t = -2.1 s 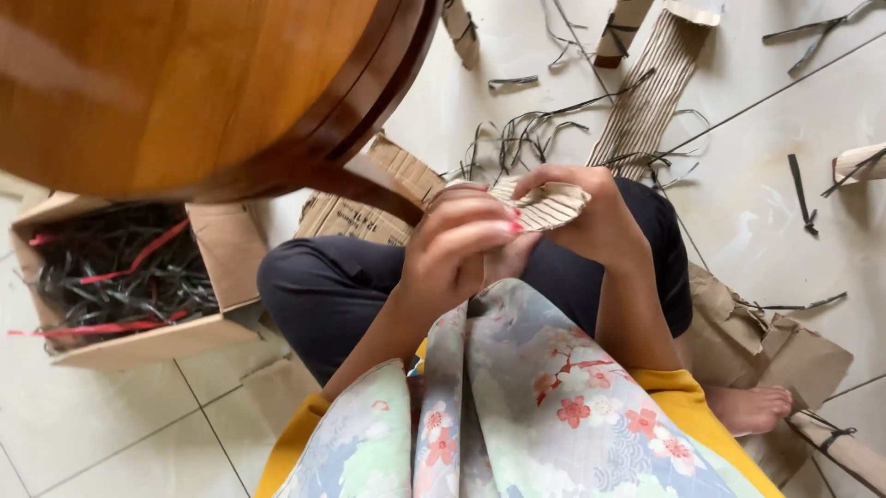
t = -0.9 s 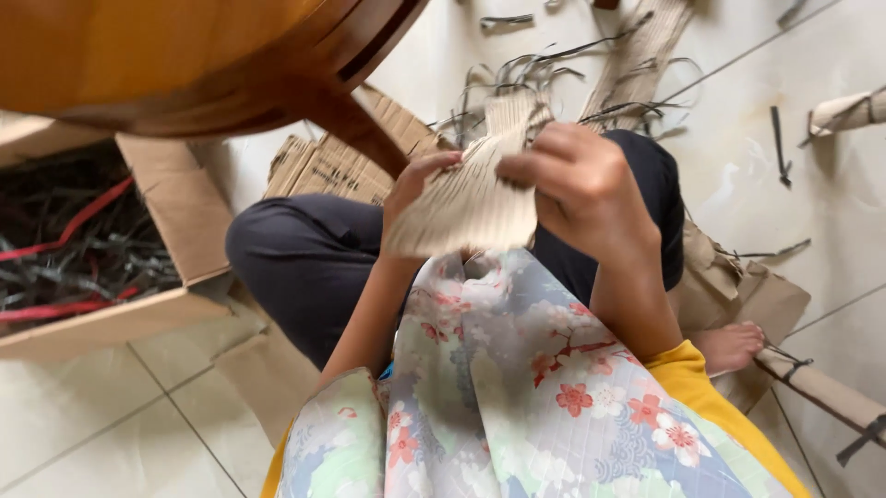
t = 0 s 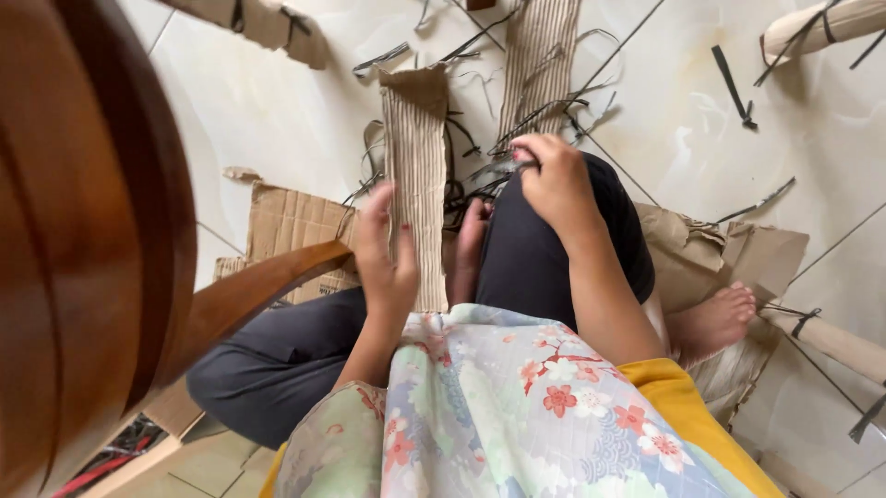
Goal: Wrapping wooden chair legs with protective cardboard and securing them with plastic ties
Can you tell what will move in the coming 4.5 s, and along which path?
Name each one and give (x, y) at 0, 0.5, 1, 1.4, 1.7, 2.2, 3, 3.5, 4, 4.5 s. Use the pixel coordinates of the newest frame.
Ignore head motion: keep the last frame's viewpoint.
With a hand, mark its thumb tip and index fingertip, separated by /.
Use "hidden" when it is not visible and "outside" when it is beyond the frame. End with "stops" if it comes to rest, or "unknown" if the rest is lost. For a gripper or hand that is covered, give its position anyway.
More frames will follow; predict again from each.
corrugated cardboard strip with folded end: (417, 187) (410, 163) stops
long brown cardboard strip: (537, 66) (537, 66) (537, 66) (525, 52) (518, 64) (461, 181) (263, 345) (249, 331) (249, 311) (248, 305)
black plastic tie: hidden hidden hidden hidden hidden (507, 178) (188, 359) (199, 354) (209, 349) (306, 234)
left hand: (403, 226)/(392, 182) (498, 146)/(492, 137) (505, 155)/(501, 150) (488, 134)/(483, 142) (464, 143)/(469, 159) (407, 261)/(360, 222) (390, 311)/(379, 315) (282, 389)/(274, 386) (185, 372)/(149, 394) (191, 345)/(155, 380)
right hand: (521, 157)/(510, 147) (506, 135)/(511, 130) (501, 143)/(504, 133) (476, 155)/(493, 110) (461, 201)/(485, 111) (479, 236)/(486, 235) (220, 394)/(212, 394) (211, 370)/(205, 351) (206, 354)/(196, 356) (330, 249)/(337, 252)

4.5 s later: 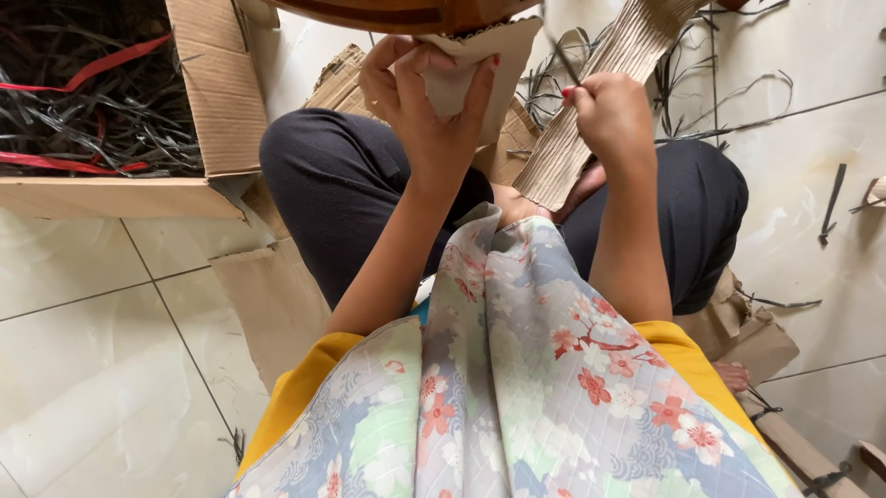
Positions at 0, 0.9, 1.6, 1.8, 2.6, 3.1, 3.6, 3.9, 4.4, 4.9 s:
long brown cardboard strip: (485, 80) (478, 78) (474, 79) (475, 78) (468, 74) (457, 89) (418, 113) (412, 114) (434, 119) (450, 132)
black plastic tie: (565, 62) hidden (506, 150) (499, 150) hidden hidden hidden (352, 68) (386, 85) (421, 106)
left hand: (493, 63)/(447, 66) (489, 66)/(448, 67) (473, 58)/(415, 16) (453, 61)/(426, 34) (429, 37)/(440, 29) (441, 53)/(456, 8) (442, 43)/(440, 24) (436, 41)/(412, 22) (433, 70)/(419, 44) (454, 90)/(448, 75)
right hand: (575, 92)/(569, 101) (529, 41)/(531, 27) (540, 31)/(526, 18) (529, 27)/(516, 23) (509, 38)/(502, 9) (436, 74)/(480, 13) (453, 81)/(468, 25) (447, 75)/(476, 14) (450, 62)/(497, 25) (460, 56)/(553, 8)

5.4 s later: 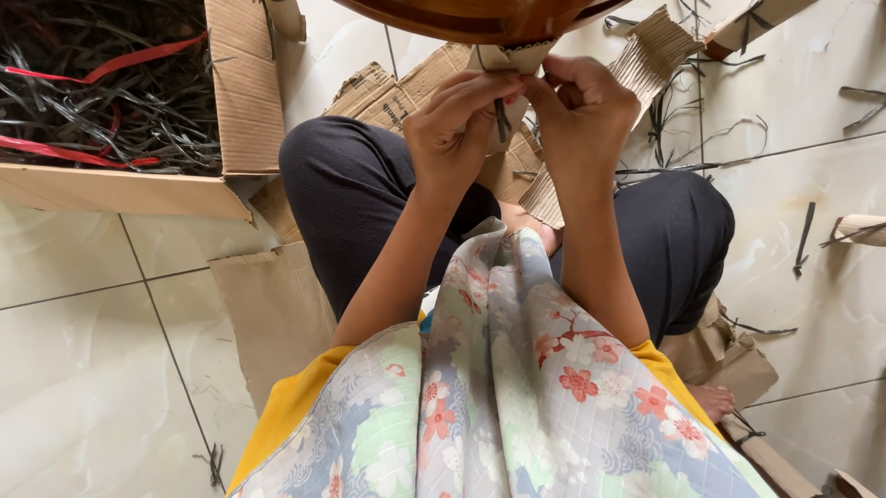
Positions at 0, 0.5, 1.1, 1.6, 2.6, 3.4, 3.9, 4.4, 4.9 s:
black plastic tie: (498, 108) (511, 128) (520, 119) (548, 82) (524, 95) (499, 100) (464, 89) (481, 83) (495, 89)
left hand: (501, 101)/(516, 85) (513, 116)/(532, 121) (499, 105)/(491, 89) (525, 90)/(531, 78) (519, 93)/(521, 88) (487, 125)/(489, 102) (463, 109)/(465, 103) (423, 75)/(442, 75) (413, 67)/(404, 52)
right hand: (530, 79)/(542, 64) (510, 107)/(510, 85) (508, 119)/(511, 114) (567, 121)/(577, 120) (531, 107)/(527, 105) (520, 113)/(508, 115) (481, 116)/(476, 106) (489, 135)/(491, 139) (523, 113)/(542, 136)

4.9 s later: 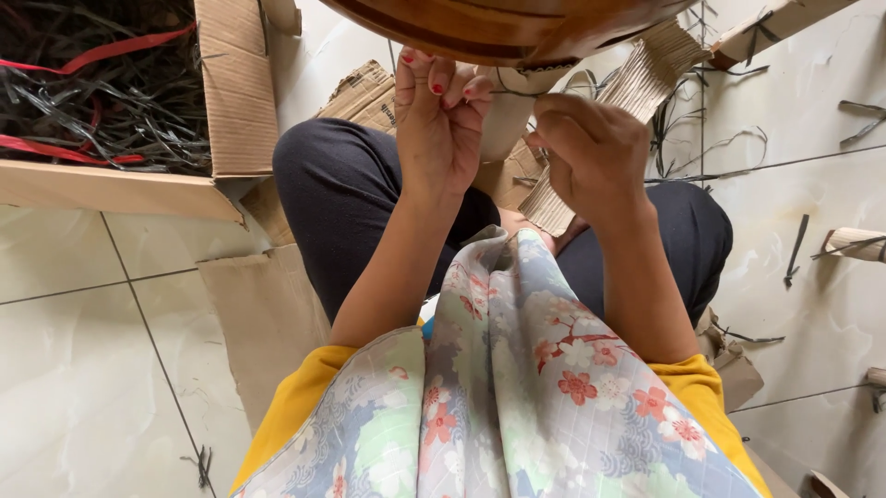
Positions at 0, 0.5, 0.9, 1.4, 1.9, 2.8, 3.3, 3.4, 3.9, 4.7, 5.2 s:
black plastic tie: (509, 91) (502, 86) (509, 80) (511, 85) (533, 78) (506, 77) (498, 73) (500, 73) (506, 72) (506, 78) (511, 81)
left hand: (424, 65)/(417, 49) (383, 77)/(442, 54) (492, 105)/(487, 76) (516, 100)/(509, 92) (524, 93)/(519, 74) (504, 88)/(497, 69) (500, 110)/(473, 56) (505, 103)/(468, 49) (497, 94)/(438, 37) (488, 96)/(439, 48) (482, 81)/(433, 62)
right hand: (536, 117)/(555, 142) (536, 105)/(541, 117) (533, 100)/(536, 110) (533, 96)/(536, 105) (538, 120)/(544, 126) (508, 94)/(514, 90) (517, 103)/(518, 80) (523, 98)/(520, 78) (523, 93)/(518, 73) (511, 96)/(511, 88) (535, 106)/(554, 113)

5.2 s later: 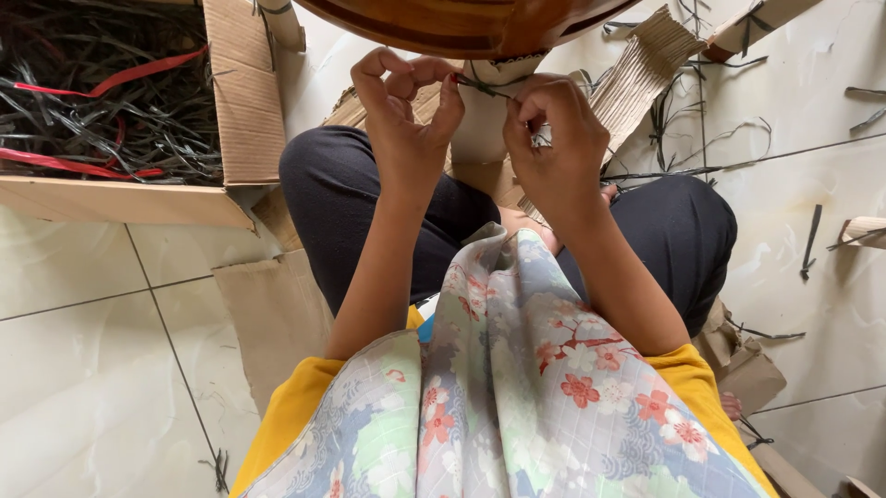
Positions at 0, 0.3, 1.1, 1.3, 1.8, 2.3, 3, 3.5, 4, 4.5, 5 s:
corrugated cardboard strip with folded end: (617, 105) (617, 105) (598, 140) (587, 147) (573, 136) (566, 138) (566, 126) (561, 124) (567, 95) stops
black plastic tie: (485, 87) (474, 114) stops
thin black plastic tie: hidden hidden hidden hidden hidden hidden (610, 128) (659, 157) (588, 106) (485, 195) (314, 268)
left hand: (458, 89)/(406, 74) (429, 75)/(403, 47) (520, 239)/(527, 218) (512, 224)/(519, 196) (505, 208)/(512, 176) (503, 213)/(509, 178) (502, 214)/(509, 175) (501, 224)/(507, 186) (475, 213)/(481, 187) (421, 202)/(424, 178) (272, 263)/(276, 251)
right hand: (514, 109)/(529, 116) (552, 99)/(583, 88) (531, 184)/(534, 178) (601, 156)/(597, 150) (611, 196)/(619, 178) (611, 203)/(617, 202) (591, 152)/(603, 160) (658, 175)/(664, 180) (598, 142)/(602, 134) (515, 231)/(507, 223) (290, 224)/(260, 248)

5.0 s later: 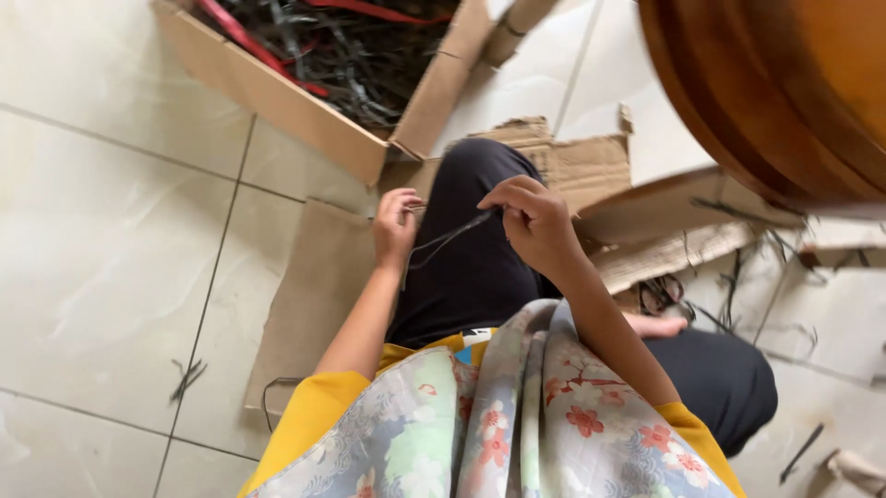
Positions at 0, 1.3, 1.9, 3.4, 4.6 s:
thin black plastic tie: (446, 238) (290, 152) stops
bunch of red and black plastic ties: (374, 11) (374, 11) (374, 11) (500, 129) (479, 70)
left hand: (407, 210)/(421, 205) (396, 205)/(397, 200) (386, 193)/(390, 200) (396, 178)/(398, 176) (523, 151)/(526, 135)
right hand: (516, 199)/(483, 203) (317, 106)/(276, 70) (274, 102)/(230, 47) (563, 222)/(555, 207) (505, 94)/(504, 89)

